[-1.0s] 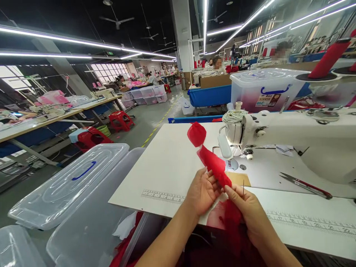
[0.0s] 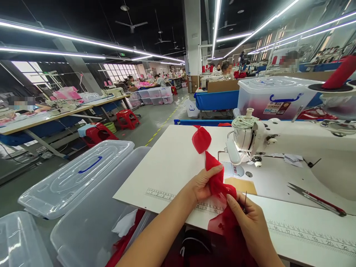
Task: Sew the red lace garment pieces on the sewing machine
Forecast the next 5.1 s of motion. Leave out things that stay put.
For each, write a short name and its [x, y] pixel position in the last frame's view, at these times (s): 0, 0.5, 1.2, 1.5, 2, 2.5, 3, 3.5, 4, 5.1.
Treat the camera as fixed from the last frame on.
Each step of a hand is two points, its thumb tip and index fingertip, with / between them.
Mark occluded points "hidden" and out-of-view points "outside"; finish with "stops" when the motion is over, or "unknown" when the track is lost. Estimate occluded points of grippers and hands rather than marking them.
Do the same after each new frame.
chain of red lace garment pieces: [219, 184] [223, 184] [225, 183] [222, 185] [222, 184] [221, 187] [227, 187] [226, 196] [224, 198] [234, 200]
thin metal awl: [245, 201] [244, 205] [245, 206] [242, 211] [251, 212] [246, 223] [258, 210] [250, 217] [252, 226] [257, 200]
left hand: [224, 165]/[220, 170] [224, 161]/[221, 167] [228, 165]/[224, 171] [223, 161]/[220, 168] [221, 162]/[218, 168] [222, 163]/[218, 168] [239, 182]/[238, 185] [223, 163]/[221, 174] [221, 161]/[218, 174] [231, 173]/[230, 174]
right hand: [227, 195]/[233, 211] [225, 196]/[229, 212] [226, 198]/[233, 216] [224, 202]/[229, 220] [231, 203]/[237, 222] [226, 213]/[235, 234] [239, 199]/[242, 207] [233, 203]/[249, 224] [233, 211]/[246, 233] [242, 192]/[257, 211]

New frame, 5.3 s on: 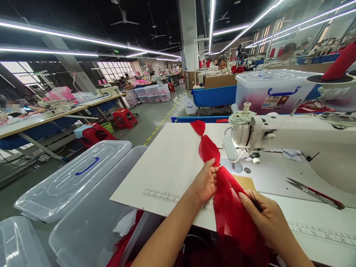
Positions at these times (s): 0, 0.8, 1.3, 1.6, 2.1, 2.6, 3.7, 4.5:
chain of red lace garment pieces: [229, 202] [231, 203] [227, 192] [228, 191] [229, 192] [230, 191] [230, 188] [227, 187]
thin metal awl: [256, 203] [249, 185] [253, 195] [250, 196] [258, 195] [262, 189] stops
left hand: [218, 160]/[222, 170] [230, 172]/[236, 181] [215, 161]/[222, 168] [220, 159]/[224, 165] [218, 160]/[219, 163] [217, 162]/[220, 163] [228, 163]/[226, 164] [218, 157]/[221, 162]
right hand: [240, 194]/[251, 212] [234, 179]/[242, 195] [235, 191]/[242, 199] [235, 192]/[236, 197] [244, 186]/[240, 197] [246, 183]/[244, 192] [245, 185]/[242, 189] [249, 181]/[235, 181]

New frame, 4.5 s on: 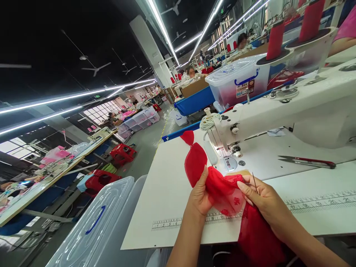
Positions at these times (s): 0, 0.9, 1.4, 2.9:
chain of red lace garment pieces: [224, 191] [223, 187] [216, 178] [219, 182]
thin metal awl: [255, 183] [251, 182] [246, 174] [240, 176]
left hand: [207, 164]/[212, 167] [205, 163]/[207, 165] [197, 158]/[200, 157] [209, 164]/[211, 165]
right hand: [237, 180]/[229, 182] [236, 180]/[241, 205] [230, 175]/[240, 196] [227, 174]/[240, 196]

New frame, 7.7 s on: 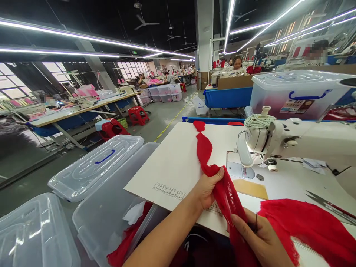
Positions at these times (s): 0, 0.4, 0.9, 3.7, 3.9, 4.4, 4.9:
chain of red lace garment pieces: [228, 199] [225, 197] [198, 200] [220, 198] [230, 195] [225, 199] [222, 201]
thin metal awl: [256, 223] [252, 230] hidden hidden [264, 221] [259, 233] [259, 217]
left hand: [227, 165]/[224, 174] [225, 163]/[221, 171] [201, 155]/[200, 163] [219, 170]/[218, 173] [243, 193]/[240, 199] [222, 169]/[220, 176] [222, 167]/[222, 176]
right hand: [231, 214]/[234, 231] [229, 218]/[239, 240] [223, 252]/[230, 253] [253, 209]/[258, 206] [238, 207]/[248, 229] [234, 215]/[247, 241] unknown

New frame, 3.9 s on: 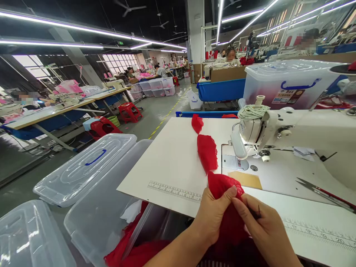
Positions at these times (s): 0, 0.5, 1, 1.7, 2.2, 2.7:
chain of red lace garment pieces: [225, 189] [220, 193] [217, 195] [228, 191] [222, 195] [223, 192]
thin metal awl: [259, 212] [254, 223] [254, 209] [254, 190] [262, 220] [266, 209]
left hand: [238, 186]/[236, 192] [217, 163]/[215, 170] [217, 160]/[217, 170] [261, 236]/[238, 251] [217, 160]/[212, 168] [204, 157]/[207, 165]
right hand: [234, 200]/[244, 220] [230, 208]/[243, 231] unknown

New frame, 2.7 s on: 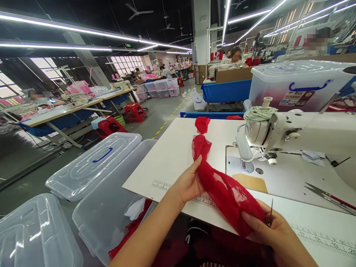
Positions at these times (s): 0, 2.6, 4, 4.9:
chain of red lace garment pieces: [227, 194] [220, 202] [225, 200] [208, 162]
thin metal awl: [271, 213] hidden [266, 220] hidden
left hand: [208, 158]/[211, 167] [219, 171]/[215, 172] [224, 167]/[218, 175] [208, 118]/[207, 125]
right hand: [240, 211]/[234, 202] [246, 207]/[251, 206] [238, 209]/[247, 233] [274, 202]/[273, 216]

